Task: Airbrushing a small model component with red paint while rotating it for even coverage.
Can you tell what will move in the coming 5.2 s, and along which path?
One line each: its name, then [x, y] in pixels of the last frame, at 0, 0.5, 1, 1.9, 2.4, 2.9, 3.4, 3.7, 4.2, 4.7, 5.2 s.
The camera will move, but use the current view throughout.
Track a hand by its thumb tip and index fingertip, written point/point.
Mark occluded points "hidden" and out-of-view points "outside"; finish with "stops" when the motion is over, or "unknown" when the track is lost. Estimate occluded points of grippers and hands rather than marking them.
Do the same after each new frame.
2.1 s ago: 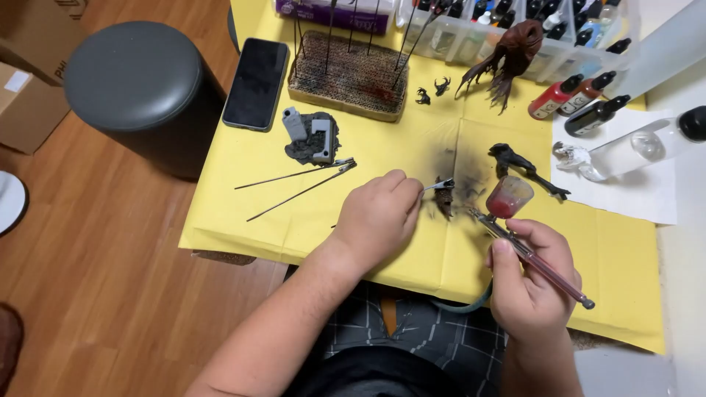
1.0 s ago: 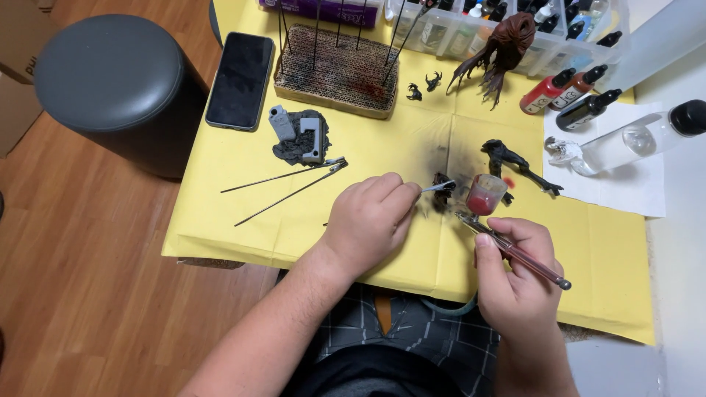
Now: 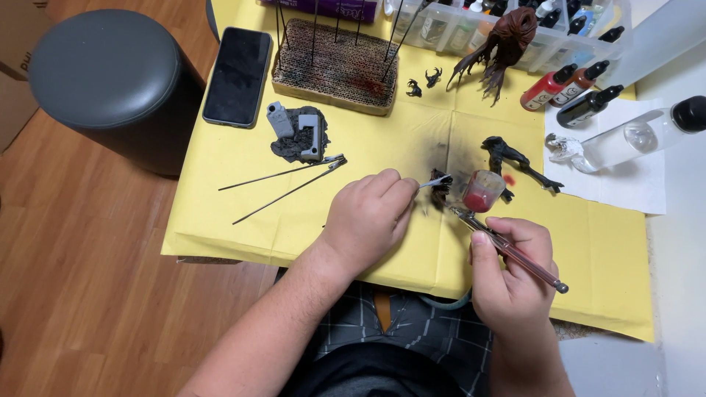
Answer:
airbrush with red paint cup: [498, 240] [518, 243] [511, 246] [506, 246] [505, 249] [494, 248] [512, 240] [500, 239] [492, 238] [490, 237] [500, 232]
right hand: [482, 236]/[494, 225] [501, 237]/[508, 221] [494, 241]/[505, 230] [490, 241]/[502, 231] [489, 244]/[499, 228] [480, 244]/[493, 233] [495, 234]/[505, 219] [485, 236]/[497, 224] [478, 236]/[492, 224] [477, 229]/[486, 221] [486, 222]/[491, 208]

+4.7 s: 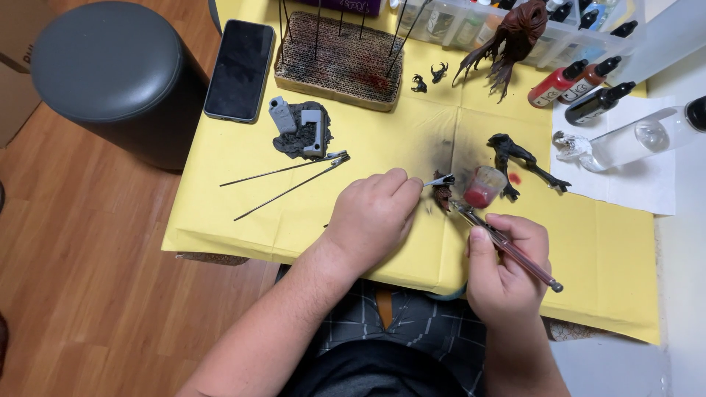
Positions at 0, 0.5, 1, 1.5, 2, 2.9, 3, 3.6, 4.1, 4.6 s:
airbrush with red paint cup: [494, 236] [505, 231] [497, 229] [491, 227] [495, 226] [559, 256] [546, 252] [496, 231] [488, 222] [486, 224]
small spiky model part on clip stick: [442, 192] [440, 192] [440, 194] [440, 194] [440, 195] [460, 175] [456, 179] [437, 185] stops
left hand: [411, 192]/[411, 193] [406, 191]/[408, 192] [406, 194]/[410, 191] [407, 193]/[411, 191] [406, 194]/[410, 191] [439, 198]/[434, 197] [444, 203]/[437, 208] stops
right hand: [481, 227]/[491, 219] [490, 220]/[496, 207] [484, 220]/[493, 213] [478, 217]/[487, 209] [479, 216]/[489, 206] [542, 248]/[564, 232] [530, 243]/[550, 226] [485, 218]/[491, 203] [476, 211]/[484, 204] [472, 214]/[481, 207]

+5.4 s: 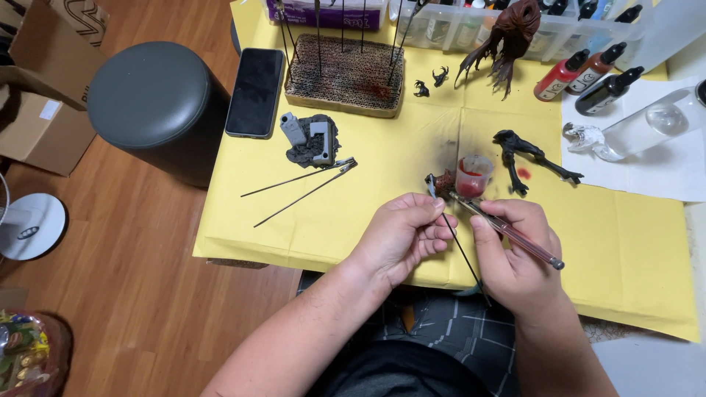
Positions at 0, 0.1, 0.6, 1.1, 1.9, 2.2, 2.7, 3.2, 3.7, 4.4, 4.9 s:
airbrush with red paint cup: [496, 224] [497, 223] [496, 225] [492, 223] [500, 214] [505, 211] [515, 223] [519, 224] [507, 219] [503, 221] [495, 217]
right hand: [484, 212]/[490, 205] [484, 212]/[493, 205] [485, 212]/[489, 199] [481, 213]/[489, 203] [488, 201]/[499, 195] [485, 204]/[497, 195] [499, 212]/[507, 196] [508, 208]/[512, 192] [495, 207]/[505, 196] [492, 207]/[501, 198] [484, 203]/[494, 192]

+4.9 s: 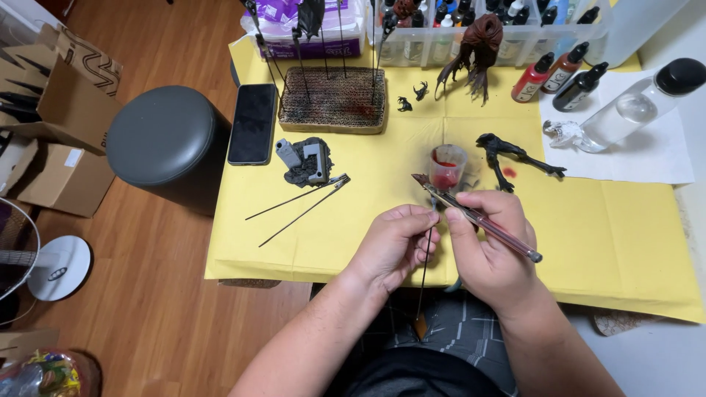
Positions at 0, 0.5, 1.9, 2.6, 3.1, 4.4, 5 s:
airbrush with red paint cup: [472, 215] [521, 233] [480, 237] [481, 238] [483, 236] [483, 229] [486, 217]
small spiky model part on clip stick: [426, 183] [433, 193] [423, 198] [425, 200] stops
left hand: [433, 215]/[434, 218] [423, 219]/[423, 224] [395, 219]/[397, 219] [394, 219]/[395, 223] [398, 212]/[399, 216] stops
right hand: [461, 203]/[468, 192] [504, 229]/[511, 210] [466, 236]/[473, 221] [468, 235]/[474, 223] [469, 227]/[474, 218] [469, 220]/[478, 210] [471, 208]/[478, 199]

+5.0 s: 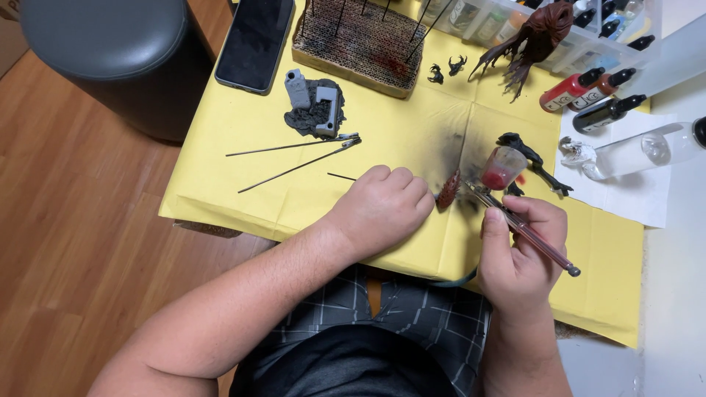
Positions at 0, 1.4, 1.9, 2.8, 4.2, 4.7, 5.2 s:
airbrush with red paint cup: [514, 221] [514, 236] [507, 241] [513, 242] [512, 252] [505, 250] [568, 279]
left hand: [414, 192]/[416, 200] [415, 191]/[413, 197] [413, 191]/[412, 197] [407, 188]/[411, 194] [417, 186]/[422, 183] [410, 186]/[420, 184] [421, 200]/[441, 208]
right hand: [500, 208]/[511, 201] [505, 219]/[517, 211] [494, 228]/[506, 221] [501, 230]/[512, 222] [495, 244]/[505, 226] [487, 242]/[500, 228] [543, 265]/[559, 244]

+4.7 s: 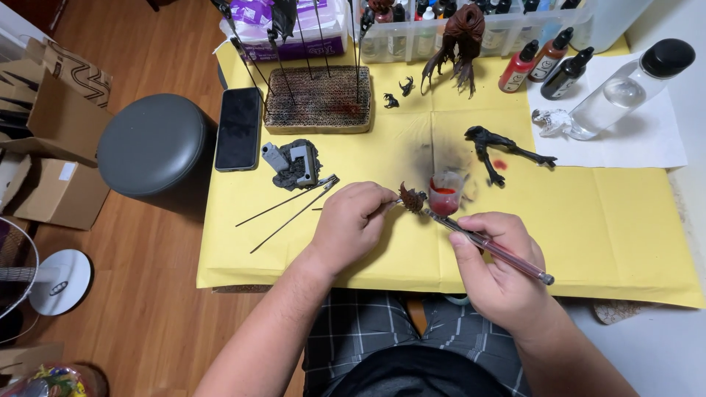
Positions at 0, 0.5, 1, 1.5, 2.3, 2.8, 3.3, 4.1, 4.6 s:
airbrush with red paint cup: [479, 240] [534, 253] [511, 248] [497, 250] [522, 246] [505, 237] [500, 246] [496, 245] [515, 238]
small spiky model part on clip stick: [411, 200] [423, 204] [426, 212] [426, 213] [419, 201] [419, 196] [423, 198] [423, 204] [428, 196]
left hand: [385, 206]/[394, 201] [391, 217]/[409, 218] [382, 224]/[407, 224] [386, 221]/[408, 225] [393, 210]/[403, 214] [387, 204]/[398, 207] [385, 208]/[402, 209] [390, 208]/[404, 211] [392, 208]/[404, 207]
right hand: [459, 237]/[468, 221] [506, 245]/[515, 222] [488, 245]/[494, 225] [475, 248]/[483, 228] [496, 240]/[505, 215] [483, 235]/[492, 215] [477, 242]/[484, 222] [472, 241]/[483, 222] [488, 233]/[498, 210]

